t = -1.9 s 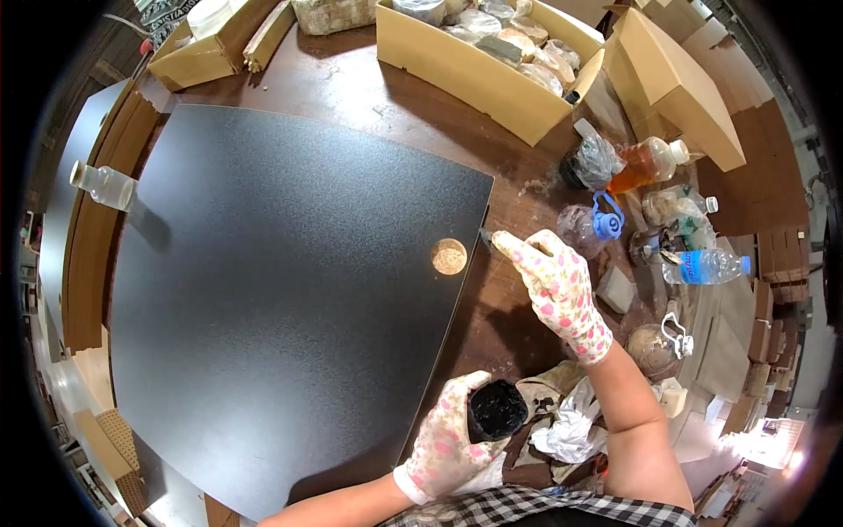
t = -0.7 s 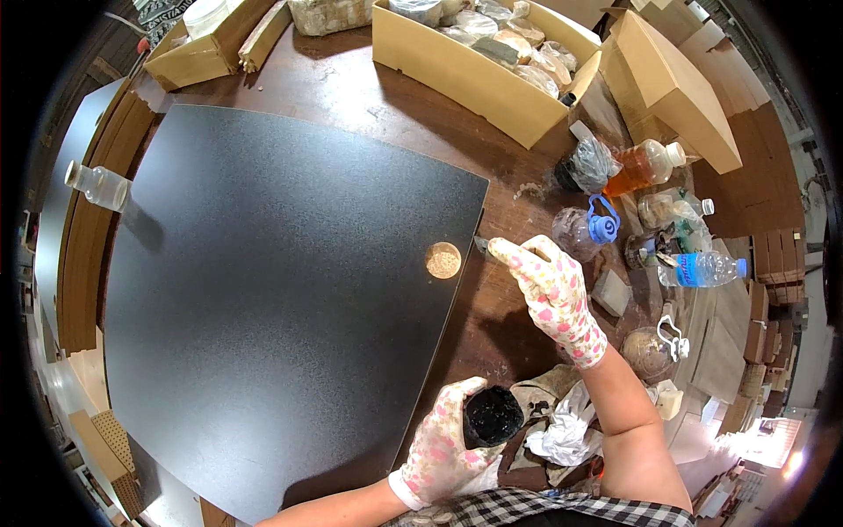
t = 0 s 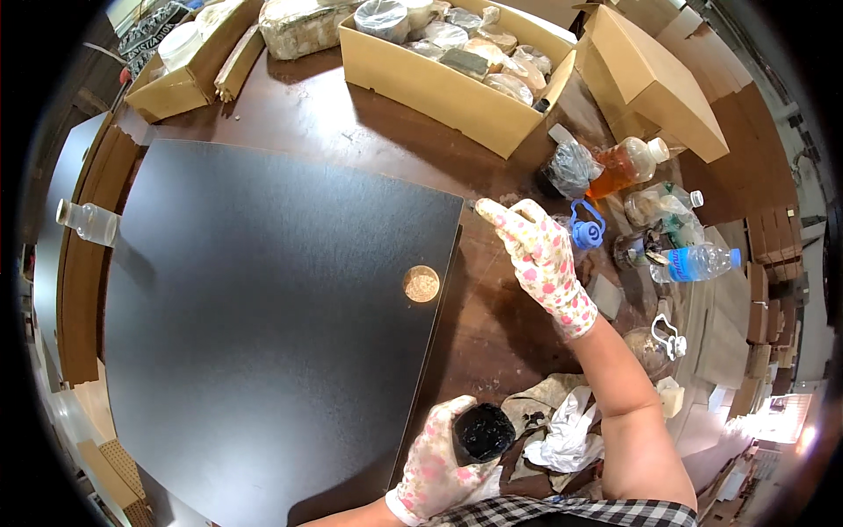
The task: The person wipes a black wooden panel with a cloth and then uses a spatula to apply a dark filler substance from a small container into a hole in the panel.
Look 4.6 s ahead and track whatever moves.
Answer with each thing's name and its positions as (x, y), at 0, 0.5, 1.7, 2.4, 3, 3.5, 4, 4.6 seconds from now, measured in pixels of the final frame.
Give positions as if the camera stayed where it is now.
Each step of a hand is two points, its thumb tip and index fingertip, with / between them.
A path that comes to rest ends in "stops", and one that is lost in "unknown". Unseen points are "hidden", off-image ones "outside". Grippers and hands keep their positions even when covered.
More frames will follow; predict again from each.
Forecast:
small container of black filler: (483, 433) (482, 434) (472, 435) (477, 432) (485, 431) (490, 430) (499, 430) (501, 499)
small metal spatula blade: (473, 204) (472, 211) (463, 209) (451, 257) (459, 260) (445, 314) (452, 317) (530, 478)
left hand: (499, 452)/(468, 399) (498, 454)/(467, 398) (494, 455)/(463, 401) (490, 453)/(467, 401) (499, 450)/(473, 399) (503, 450)/(481, 397) (509, 453)/(490, 398) (509, 514)/(496, 473)
right hand: (510, 236)/(483, 207) (512, 237)/(483, 209) (496, 238)/(474, 213) (493, 282)/(461, 257) (493, 293)/(470, 267) (484, 328)/(458, 310) (492, 335)/(469, 315) (548, 479)/(536, 468)

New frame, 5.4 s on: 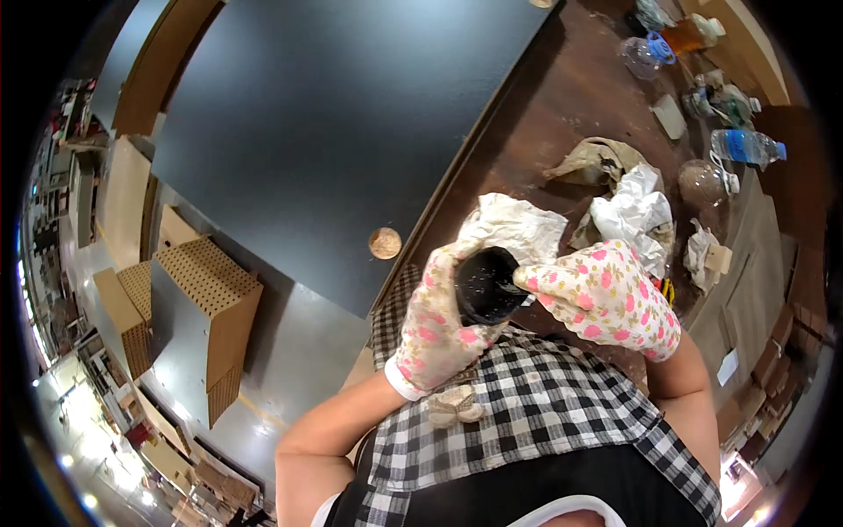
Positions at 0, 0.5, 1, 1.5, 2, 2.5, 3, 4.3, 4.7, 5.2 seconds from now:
small container of black filler: (490, 286) (478, 308) (410, 360) (373, 360) (332, 280) (249, 216) (238, 189) (188, 160) stops
small metal spatula blade: (514, 283) (508, 309) (443, 313) (420, 301) (457, 287) (431, 247) (421, 207) (229, 85) stops
left hand: (511, 311)/(480, 240) (495, 332)/(470, 269) (423, 380)/(411, 329) (389, 385)/(372, 330) (354, 297)/(312, 248) (279, 236)/(236, 198) (261, 202)/(219, 167) (195, 181)/(189, 130) stops
right hand: (556, 308)/(525, 279) (540, 311)/(522, 298) (465, 327)/(450, 310) (441, 329)/(425, 306) (467, 310)/(458, 282) (444, 270)/(438, 237) (434, 231)/(428, 204) (240, 93)/(227, 78) stops

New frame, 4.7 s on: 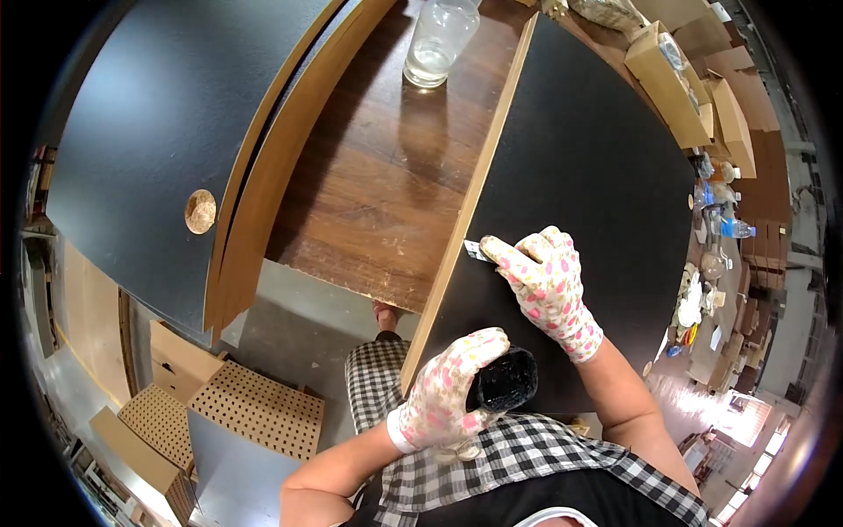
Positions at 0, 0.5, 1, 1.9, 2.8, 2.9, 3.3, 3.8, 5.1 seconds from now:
small container of black filler: (506, 379) (504, 381) (504, 380) (492, 381) (377, 216) (384, 206) (391, 226) (555, 308) (673, 215)
small metal spatula blade: (477, 250) (478, 252) (476, 254) (480, 259) (558, 300) (550, 315) (550, 333) (661, 339) (700, 177)
clear plastic bottle top with blue cap and handle: (702, 194) (702, 194) (702, 194) (702, 194) (702, 194) (702, 194) (702, 194) (702, 194) (686, 186)
left hand: (495, 400)/(505, 345) (504, 403)/(504, 345) (496, 399)/(506, 346) (499, 399)/(495, 342) (398, 236)/(363, 186) (403, 229)/(370, 178) (418, 254)/(381, 194) (564, 332)/(562, 260) (671, 229)/(674, 199)
right hand: (501, 263)/(485, 244) (505, 264)/(488, 244) (499, 268)/(485, 247) (501, 278)/(493, 255) (566, 316)/(557, 292) (560, 330)/(550, 306) (557, 348)/(550, 327) (657, 353)/(659, 337) (697, 178)/(699, 172)

